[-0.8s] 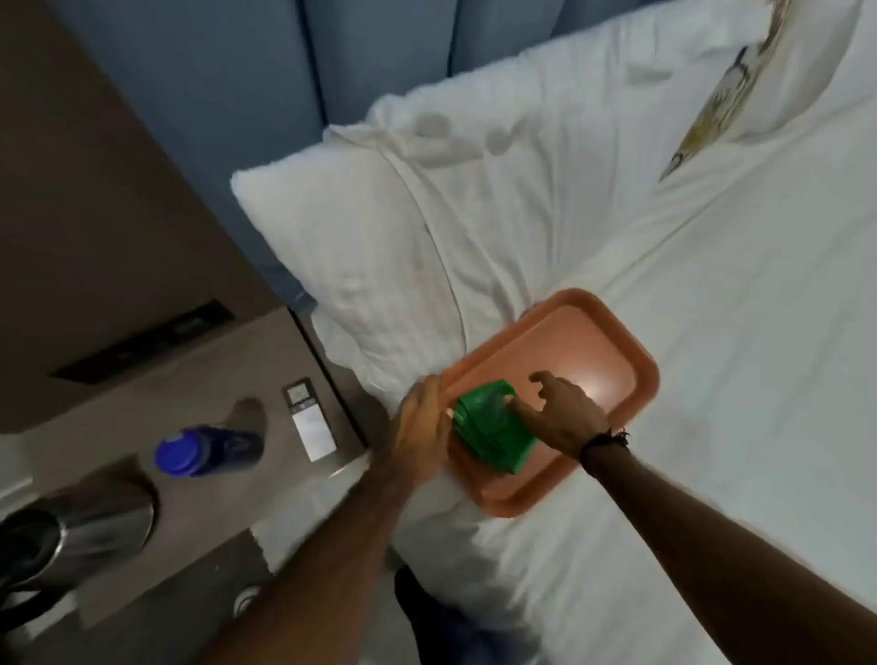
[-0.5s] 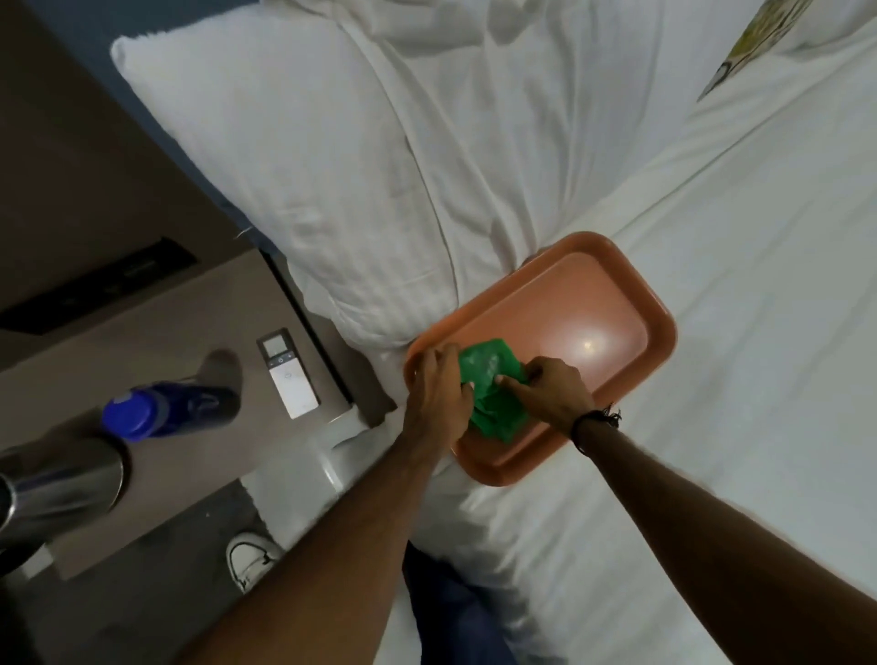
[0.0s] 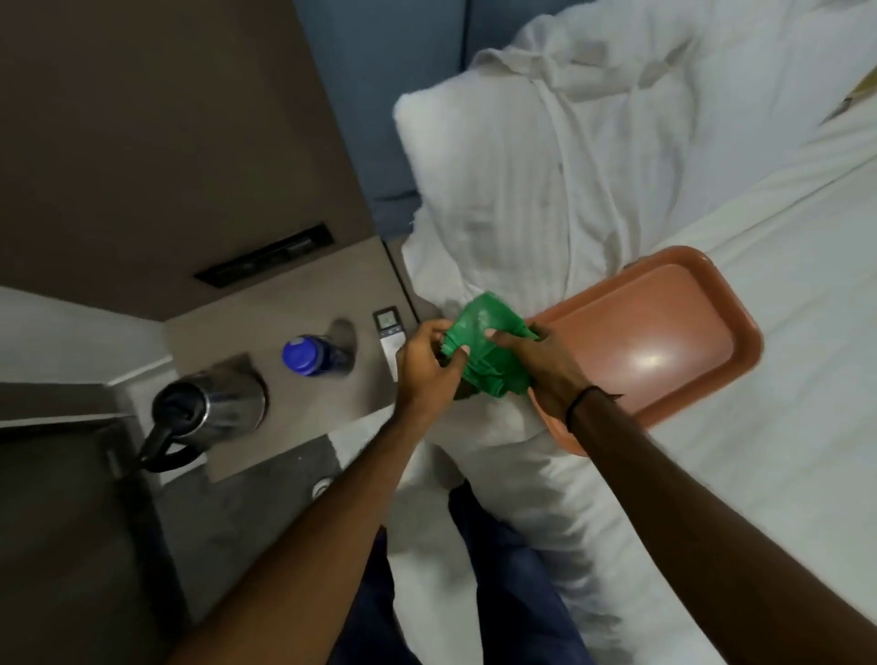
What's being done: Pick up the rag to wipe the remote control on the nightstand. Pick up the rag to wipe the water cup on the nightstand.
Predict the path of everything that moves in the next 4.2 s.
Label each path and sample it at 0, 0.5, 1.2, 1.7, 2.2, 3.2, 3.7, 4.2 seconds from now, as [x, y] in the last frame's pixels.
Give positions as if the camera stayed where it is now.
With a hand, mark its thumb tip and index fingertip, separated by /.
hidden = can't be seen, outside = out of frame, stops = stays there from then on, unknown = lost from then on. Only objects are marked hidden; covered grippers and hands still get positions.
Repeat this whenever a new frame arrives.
green rag: [488, 344] [432, 325] [426, 345] [428, 408] [420, 401] [459, 395] [383, 386] [344, 378]
white and black remote control: [392, 339] [393, 336] [400, 388] [375, 423] [382, 419] [398, 342] stops
left hand: [463, 349]/[453, 330] [413, 353]/[388, 350] [413, 410]/[387, 388] [389, 451]/[364, 426] [398, 444]/[371, 419] [415, 357]/[386, 360] [334, 386]/[297, 354] [325, 378]/[304, 338]
right hand: [484, 334]/[494, 331] [440, 337]/[438, 311] [430, 360]/[431, 335] [432, 410]/[422, 398] [428, 415]/[414, 405] [455, 397]/[462, 385] [387, 382]/[398, 376] [346, 385]/[344, 368]

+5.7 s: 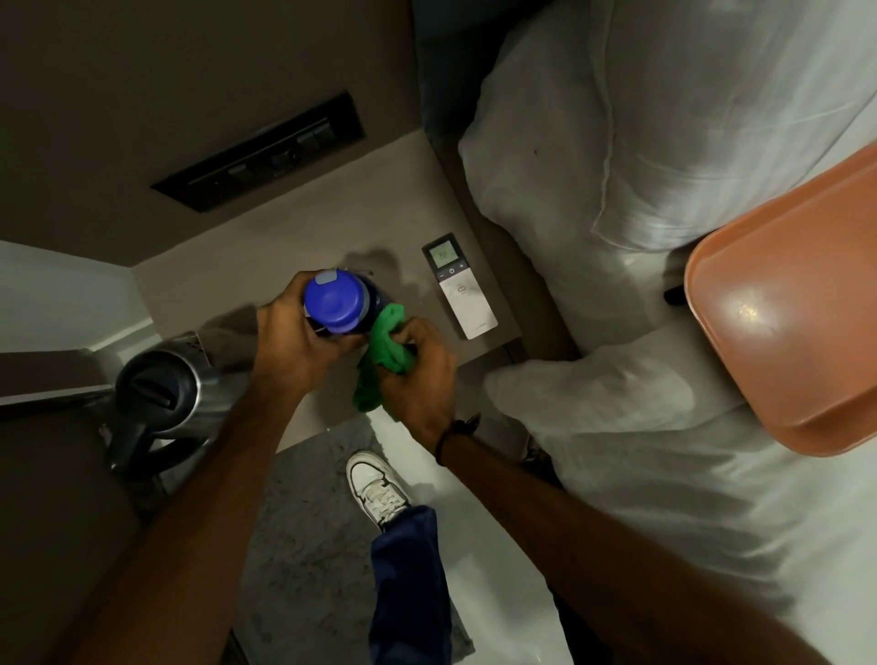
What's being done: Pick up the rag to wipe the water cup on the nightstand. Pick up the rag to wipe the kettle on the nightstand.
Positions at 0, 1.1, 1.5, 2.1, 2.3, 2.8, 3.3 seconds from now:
green rag: [384, 354] [262, 417] [239, 427] [224, 437] [199, 464] [471, 380] [849, 307]
left hand: [365, 340]/[331, 279] [164, 402]/[139, 346] [163, 398]/[137, 345] [167, 388]/[134, 341] [166, 390]/[137, 345] [438, 407]/[410, 348] [803, 301]/[792, 265]
right hand: [385, 366]/[389, 344] [251, 412]/[263, 397] [240, 435]/[255, 414] [228, 432]/[252, 418] [194, 454]/[219, 435] [490, 383]/[512, 365] outside

